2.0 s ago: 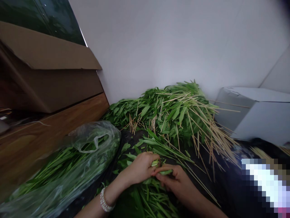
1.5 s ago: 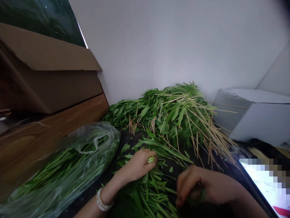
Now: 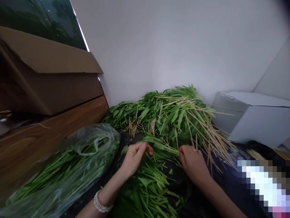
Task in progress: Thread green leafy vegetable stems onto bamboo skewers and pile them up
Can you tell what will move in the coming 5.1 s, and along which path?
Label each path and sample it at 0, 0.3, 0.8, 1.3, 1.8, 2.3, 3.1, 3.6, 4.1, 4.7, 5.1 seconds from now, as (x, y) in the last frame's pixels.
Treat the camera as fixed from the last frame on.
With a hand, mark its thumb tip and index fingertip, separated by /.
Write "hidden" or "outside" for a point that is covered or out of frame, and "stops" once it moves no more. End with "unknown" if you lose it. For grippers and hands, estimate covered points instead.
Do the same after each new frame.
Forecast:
bunch of leafy green stems: (161, 148) (161, 152) (161, 147) (162, 142) (157, 149) (156, 154) (152, 150) (155, 152) (155, 156) (153, 153) (152, 152)
left hand: (148, 142)/(153, 153) (148, 141)/(152, 152) (147, 142)/(152, 151) (147, 144)/(150, 146) (148, 146)/(151, 143) (151, 148)/(152, 147) (133, 137)/(134, 136) (148, 148)/(151, 147) (151, 152)/(155, 148) (143, 144)/(145, 145) (134, 137)/(137, 136)
right hand: (182, 153)/(181, 155) (181, 155)/(180, 156) (184, 151)/(182, 153) (186, 147)/(184, 150) (180, 154)/(177, 157) (179, 156)/(175, 159) (176, 156)/(173, 158) (177, 158)/(171, 159) (176, 162)/(168, 164) (176, 161)/(169, 164) (176, 160)/(168, 161)

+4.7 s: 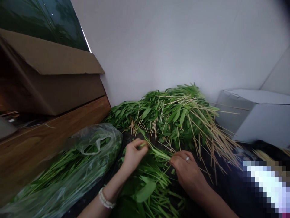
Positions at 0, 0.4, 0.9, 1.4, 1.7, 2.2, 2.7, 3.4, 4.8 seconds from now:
bunch of leafy green stems: (154, 153) (154, 152) (156, 158) (154, 157) (155, 156) (160, 148) (157, 153) (156, 157) (156, 161)
left hand: (144, 144)/(147, 145) (135, 136)/(138, 136) (154, 157)/(158, 153) (151, 156)/(154, 154) (150, 153)/(154, 153) (130, 134)/(133, 135) (154, 153)/(155, 151) (156, 159)/(158, 157) (161, 163)/(162, 159)
right hand: (177, 162)/(170, 164) (178, 160)/(170, 161) (172, 166)/(166, 164) (173, 159)/(170, 156) (171, 161)/(168, 158) (177, 154)/(176, 159) (172, 159)/(171, 164) (170, 163)/(167, 166) (170, 162)/(166, 159)

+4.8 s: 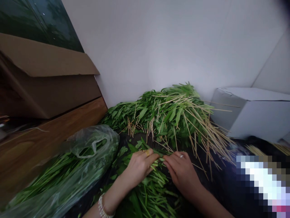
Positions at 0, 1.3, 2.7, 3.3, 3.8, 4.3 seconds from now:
bunch of leafy green stems: (153, 161) (153, 161) (153, 166) (152, 173) (150, 172) hidden
left hand: (158, 163)/(159, 158) (161, 164)/(165, 158) (160, 164)/(161, 165) (164, 182)/(159, 171) (167, 199)/(168, 166) (154, 147)/(155, 148)
right hand: (166, 161)/(163, 159) (166, 162)/(163, 162) (167, 163)/(171, 172) (175, 157)/(175, 160) (179, 150)/(178, 151) (180, 149)/(178, 150)

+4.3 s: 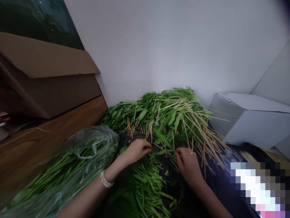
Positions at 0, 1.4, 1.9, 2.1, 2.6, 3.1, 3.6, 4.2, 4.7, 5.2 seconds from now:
long green leaf: (162, 138) (175, 128) (175, 127) (181, 126) (183, 126) stops
handful of green leaf scraps: hidden hidden hidden hidden (172, 154) (167, 147) (165, 147) (182, 154) (182, 150) hidden
left hand: (153, 150)/(154, 151) (179, 178)/(183, 177) (182, 203)/(186, 205) (180, 178)/(183, 178) (172, 161)/(174, 159) (165, 153)/(167, 150) (163, 149)/(165, 148) (180, 157)/(184, 153) (179, 154)/(182, 150) (190, 175)/(197, 173)
right hand: (177, 154)/(176, 154) (187, 148)/(185, 148) (188, 148)/(186, 148) (192, 147)/(189, 146) (193, 146)/(190, 145) (194, 146)/(192, 145) stops

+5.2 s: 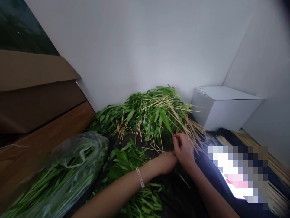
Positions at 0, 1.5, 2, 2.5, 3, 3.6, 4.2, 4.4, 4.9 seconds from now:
long green leaf: (166, 122) (161, 133) hidden hidden hidden hidden hidden hidden hidden
handful of green leaf scraps: hidden (151, 144) (137, 142) (133, 139) (129, 141) (119, 150) (122, 134) (129, 135) (127, 136)
left hand: (175, 165)/(182, 162) (158, 147)/(157, 145) (134, 144)/(136, 144) (129, 142)/(133, 139) (125, 147)/(127, 145) (112, 161)/(115, 154) (118, 138)/(122, 136) (129, 137)/(129, 134) (124, 139)/(126, 136)
right hand: (175, 138)/(174, 137) (159, 151)/(157, 154) (159, 153)/(158, 156) (160, 153)/(159, 155) (160, 153)/(159, 156) stops

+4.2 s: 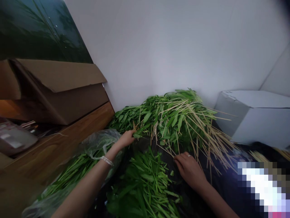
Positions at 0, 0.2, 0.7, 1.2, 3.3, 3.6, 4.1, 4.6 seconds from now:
handful of green leaf scraps: (138, 134) (145, 136) (142, 136) (138, 138) hidden hidden hidden hidden
bamboo skewer: hidden hidden hidden hidden (168, 152) (168, 152) (166, 148) (166, 144)
single leafy green stem: hidden hidden hidden hidden hidden hidden (162, 174) (153, 151)
left hand: (135, 138)/(138, 135) (145, 138)/(144, 135) (140, 139)/(142, 137) (135, 142)/(139, 140) (127, 197)/(133, 189) (152, 178)/(157, 178) (164, 176)/(165, 174) (156, 148)/(160, 143)
right hand: (177, 160)/(175, 163) (177, 160)/(176, 163) (177, 160)/(176, 164) (177, 161)/(176, 165) (181, 157)/(179, 160) (181, 160)/(180, 163) (182, 157)/(179, 159) (183, 157)/(174, 150)

